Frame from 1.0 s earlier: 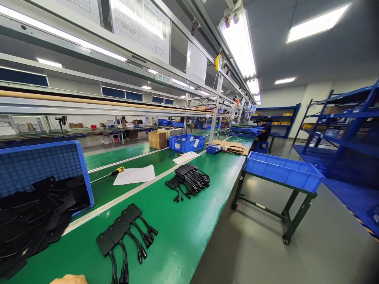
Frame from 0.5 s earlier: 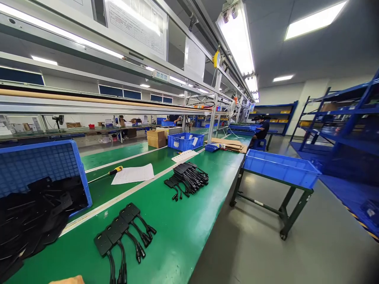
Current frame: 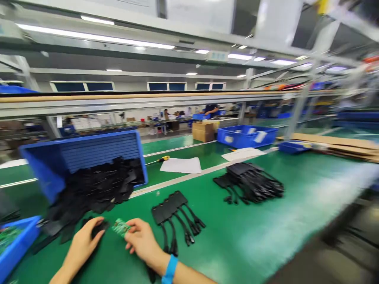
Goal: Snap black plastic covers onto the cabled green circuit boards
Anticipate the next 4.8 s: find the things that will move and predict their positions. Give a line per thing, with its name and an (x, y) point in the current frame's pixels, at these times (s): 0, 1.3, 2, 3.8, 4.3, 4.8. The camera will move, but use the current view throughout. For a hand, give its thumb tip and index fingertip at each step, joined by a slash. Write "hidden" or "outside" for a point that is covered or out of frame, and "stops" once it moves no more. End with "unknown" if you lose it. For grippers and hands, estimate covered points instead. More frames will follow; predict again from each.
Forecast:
small green circuit board with cables: (121, 228) (112, 236) (110, 237) (116, 243) (110, 242) (109, 244)
black plastic housing base: (99, 229) (104, 235) (107, 240) (114, 243) (107, 242) (107, 244)
left hand: (103, 229)/(102, 221) (109, 233)/(111, 220) (113, 236)/(114, 224) (118, 237)/(119, 229) (111, 234)/(110, 228) (108, 235)/(110, 231)
right hand: (120, 238)/(124, 226) (120, 237)/(115, 232) (121, 242)/(114, 239) (116, 247)/(115, 237) (110, 252)/(118, 254) (116, 254)/(121, 266)

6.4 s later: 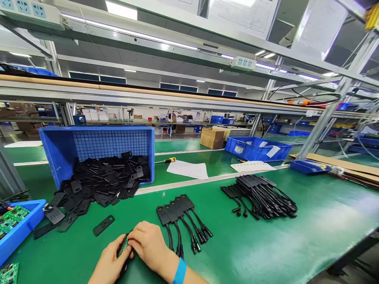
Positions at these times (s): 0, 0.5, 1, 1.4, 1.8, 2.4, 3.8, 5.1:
small green circuit board with cables: (124, 245) (124, 248) (123, 240) (118, 236) (117, 229) hidden hidden hidden
black plastic housing base: (123, 251) (123, 253) (122, 244) (118, 240) (117, 232) (133, 242) hidden hidden
flat black plastic cover: (104, 225) (104, 225) (104, 225) (101, 226) (137, 203) (132, 240) (158, 217) hidden
bunch of black cased units with cables: (175, 211) (175, 211) (175, 211) (175, 211) (175, 211) (175, 211) (175, 211) (184, 208)
left hand: (135, 247)/(133, 242) (136, 246)/(132, 250) (130, 234)/(129, 234) (124, 232)/(130, 231) (125, 234)/(125, 224) (140, 260)/(141, 237) (134, 248)/(127, 221) (115, 219)/(119, 209)
right hand: (128, 241)/(127, 241) (131, 244)/(130, 242) (158, 193)/(160, 193) (109, 227)/(106, 226) (143, 198)/(137, 201) (134, 222)/(138, 225) (153, 228)/(151, 211) (173, 210)/(180, 198)

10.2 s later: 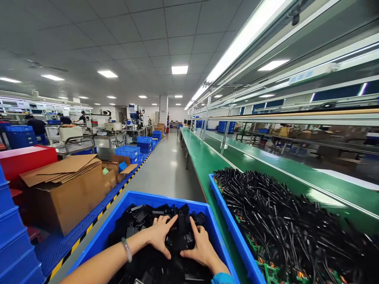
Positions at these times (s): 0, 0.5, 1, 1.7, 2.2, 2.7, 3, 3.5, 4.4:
handful of black plastic housings: (180, 234) (177, 228) (178, 228) (193, 238) hidden hidden hidden hidden hidden
handful of black plastic housings: hidden hidden hidden hidden hidden hidden hidden (177, 247) (182, 223)
left hand: (168, 266)/(177, 215) (168, 242)/(177, 207) unknown
right hand: (187, 255)/(192, 217) (176, 261)/(185, 212) (177, 248)/(177, 221) (195, 255)/(190, 226) unknown

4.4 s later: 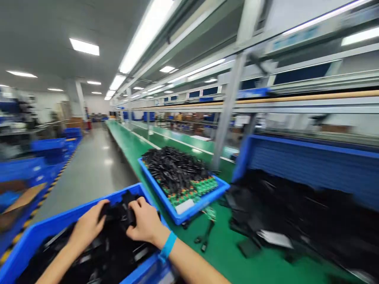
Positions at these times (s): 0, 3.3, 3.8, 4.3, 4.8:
handful of black plastic housings: (120, 215) (293, 257) stops
strip of cabled green circuit boards: hidden (196, 196) (191, 188) (251, 223) outside
left hand: (106, 215)/(113, 204) (193, 188)/(197, 191) (195, 182)/(193, 182) (229, 222)/(233, 207) (263, 264)/(236, 235)

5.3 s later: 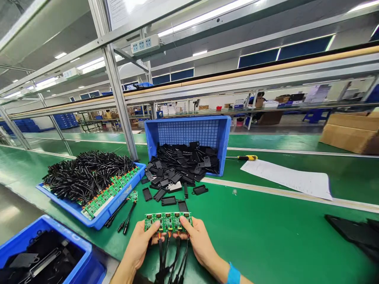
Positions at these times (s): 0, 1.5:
strip of cabled green circuit boards: (168, 222) (186, 224)
left hand: (162, 221)/(164, 223) (185, 231)/(185, 227)
right hand: (180, 215)/(172, 220) (180, 227)/(177, 224)

